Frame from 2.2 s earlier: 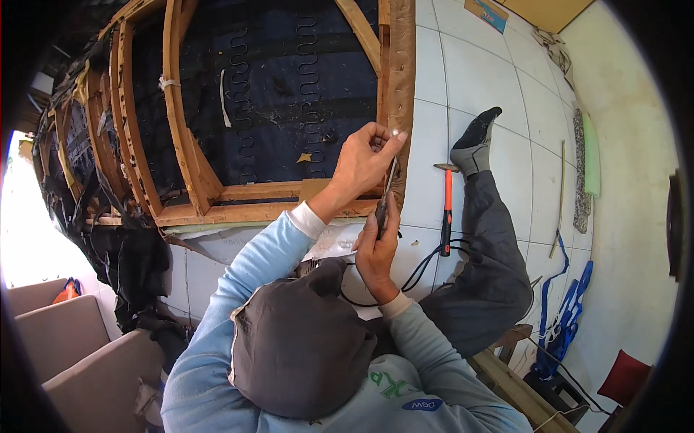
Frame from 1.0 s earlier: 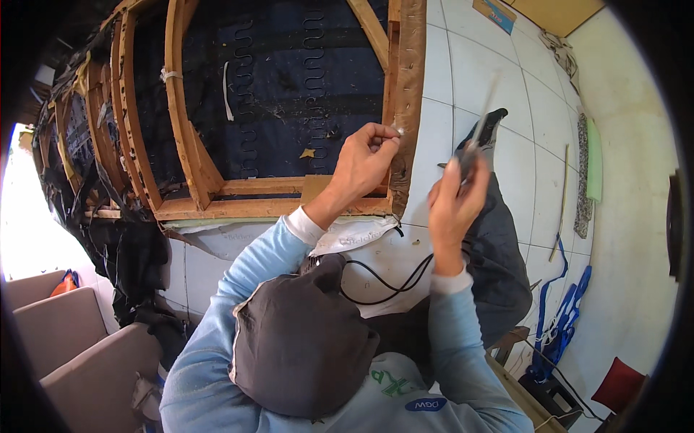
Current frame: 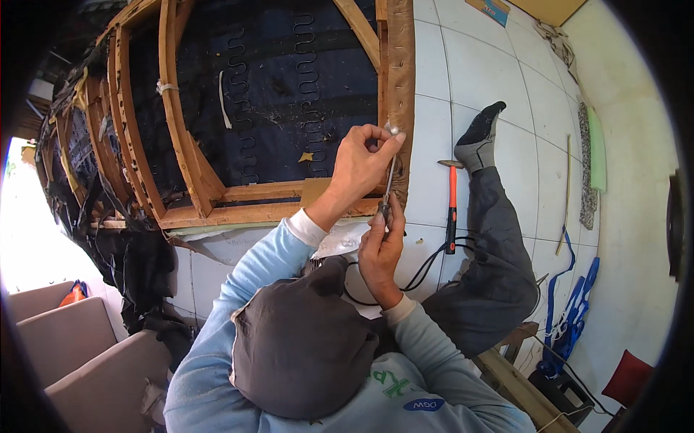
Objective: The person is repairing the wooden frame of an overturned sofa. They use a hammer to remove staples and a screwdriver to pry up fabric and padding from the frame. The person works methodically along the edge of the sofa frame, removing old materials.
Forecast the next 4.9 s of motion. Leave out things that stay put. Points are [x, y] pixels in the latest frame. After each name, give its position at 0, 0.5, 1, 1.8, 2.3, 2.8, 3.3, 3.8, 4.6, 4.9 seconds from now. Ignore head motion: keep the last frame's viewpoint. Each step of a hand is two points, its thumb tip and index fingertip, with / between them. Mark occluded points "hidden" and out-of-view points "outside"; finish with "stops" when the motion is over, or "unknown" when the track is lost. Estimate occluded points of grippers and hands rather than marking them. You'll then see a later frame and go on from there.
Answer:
black-handled screwdriver: [387, 195] [391, 194] [396, 196] [401, 177] [415, 174] [441, 159] [415, 175] [425, 167] [437, 147] [433, 152]
left hand: [398, 138]/[384, 142] [401, 138]/[388, 144] [403, 138]/[390, 146] [401, 140]/[387, 143] [406, 143]/[394, 145] [398, 142]/[397, 144] [405, 148]/[400, 146] [402, 161]/[394, 144] [428, 210]/[393, 148] [427, 214]/[391, 149]
right hand: [378, 217]/[391, 194] [384, 216]/[396, 192] [394, 215]/[398, 192] [394, 193]/[400, 174] [416, 184]/[419, 163] [456, 157]/[434, 153] [410, 187]/[421, 166] [427, 183]/[429, 161] [437, 159]/[434, 141] [432, 161]/[428, 145]

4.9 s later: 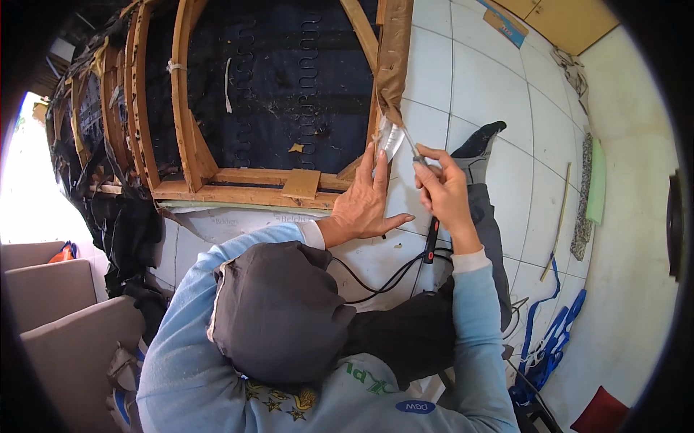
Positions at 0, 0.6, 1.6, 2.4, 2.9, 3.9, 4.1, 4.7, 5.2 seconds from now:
black-handled screwdriver: [419, 158] [552, 8] [384, 244] [389, 235] [390, 237] [395, 228] [390, 230] [378, 235] [379, 236]
left hand: [407, 220]/[378, 150] [400, 199]/[370, 140] [332, 210]/[335, 200] [331, 215]/[337, 208] [330, 215]/[337, 207] [333, 226]/[346, 203] [335, 224]/[346, 195] [341, 209]/[340, 189] [316, 169]/[318, 147]
right hand: [416, 167]/[415, 151] [563, 17]/outside [384, 266]/[391, 245] [402, 246]/[400, 229] [399, 249]/[397, 231] [400, 237]/[410, 230] [398, 238]/[408, 238] [377, 234]/[390, 252] [380, 243]/[386, 260]

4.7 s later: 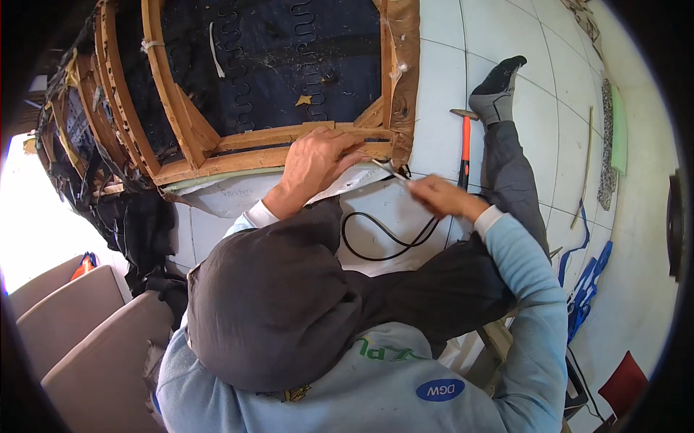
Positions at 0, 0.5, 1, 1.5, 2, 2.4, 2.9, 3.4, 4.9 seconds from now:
black-handled screwdriver: [407, 184] [409, 185] [434, 206] [457, 189] [411, 208] [399, 216] [393, 210] [382, 216] [402, 199]
left hand: [364, 160]/[359, 138] [330, 119]/[328, 95] [388, 163]/[390, 150] [403, 171]/[397, 152] [391, 194]/[402, 171] [395, 146]/[386, 131] [404, 156]/[387, 154] [402, 157]/[386, 160] [402, 167]/[384, 170]
right hand: [406, 183]/[420, 202] [411, 194]/[418, 212] [435, 216]/[441, 223] [451, 205]/[442, 205] [406, 225]/[416, 228] [391, 232]/[398, 234] [380, 221]/[385, 221] [372, 225]/[373, 226] [390, 197]/[400, 197]

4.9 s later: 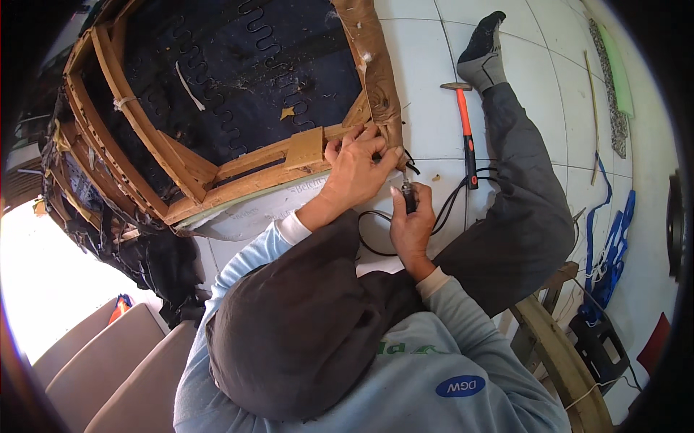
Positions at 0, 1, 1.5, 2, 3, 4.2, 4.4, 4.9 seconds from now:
black-handled screwdriver: [407, 188] [407, 182] [413, 174] [417, 165] [414, 163] [432, 169] [424, 170] [442, 128]
left hand: [398, 157]/[381, 163] [402, 155]/[381, 163] [402, 151]/[386, 157] [408, 152]/[393, 158] [409, 153]/[396, 165] [406, 172]/[392, 169] [388, 153]/[373, 147] [384, 146]/[372, 139]
right hand: [394, 189]/[405, 186] [399, 186]/[394, 190] [410, 174]/[413, 202] [414, 163]/[416, 174] [413, 164]/[416, 172] [429, 167]/[431, 198] [423, 170]/[424, 193] [441, 129]/[454, 138]

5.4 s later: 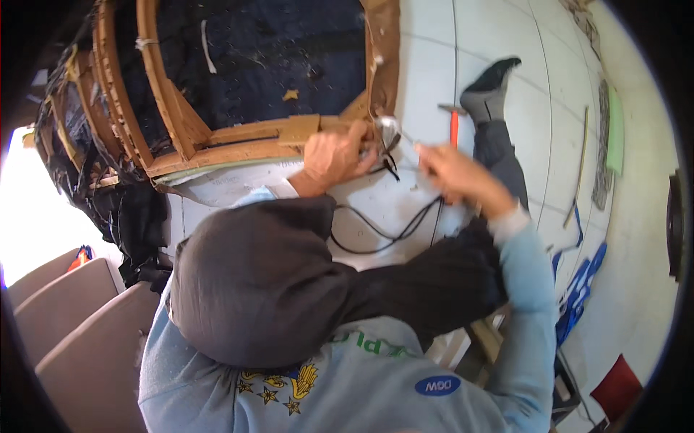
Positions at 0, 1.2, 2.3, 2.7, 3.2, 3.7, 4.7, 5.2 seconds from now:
black-handled screwdriver: [420, 149] [408, 169] [395, 163] [401, 159] [406, 161] [368, 178] [408, 164] [393, 176]
left hand: [375, 148]/[364, 136] [382, 122]/[370, 128] [378, 122]/[371, 130] [376, 121]/[373, 128] [378, 123]/[372, 129] [376, 119]/[373, 125] [377, 128]/[366, 131] [373, 113]/[381, 119]
right hand: [413, 151]/[421, 178] [408, 180]/[405, 181] [392, 168]/[392, 183] [405, 158]/[402, 180] [407, 159]/[404, 185] [378, 158]/[376, 191] [421, 152]/[390, 184] [395, 181]/[392, 179]

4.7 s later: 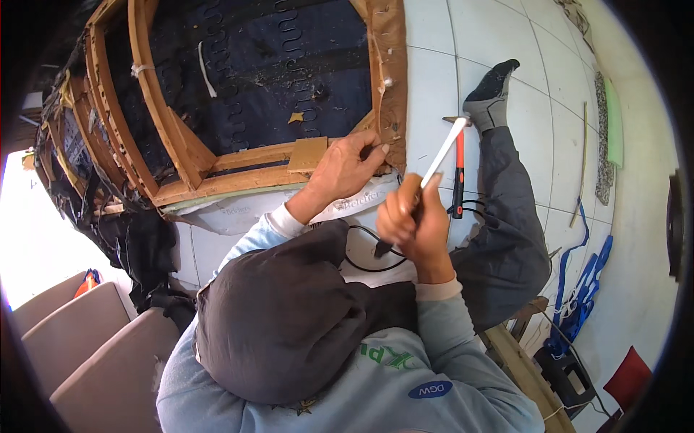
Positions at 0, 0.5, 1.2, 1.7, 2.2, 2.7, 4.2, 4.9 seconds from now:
black-handled screwdriver: [420, 188] [403, 197] [412, 192] [418, 187] [427, 190] [434, 181] [435, 178] [441, 169]
left hand: [385, 150]/[373, 154] [381, 137]/[388, 141] [394, 144]/[372, 153] [392, 140]/[376, 146] [410, 144]/[377, 154] [408, 138]/[378, 153] [417, 142]/[377, 128] [415, 137]/[379, 127]
right hand: [431, 175]/[403, 209] [406, 202]/[402, 200] [406, 209]/[408, 190] [417, 198]/[418, 178] [426, 199]/[426, 191] [432, 190]/[434, 173] [437, 181]/[420, 179] [446, 176]/[446, 174]

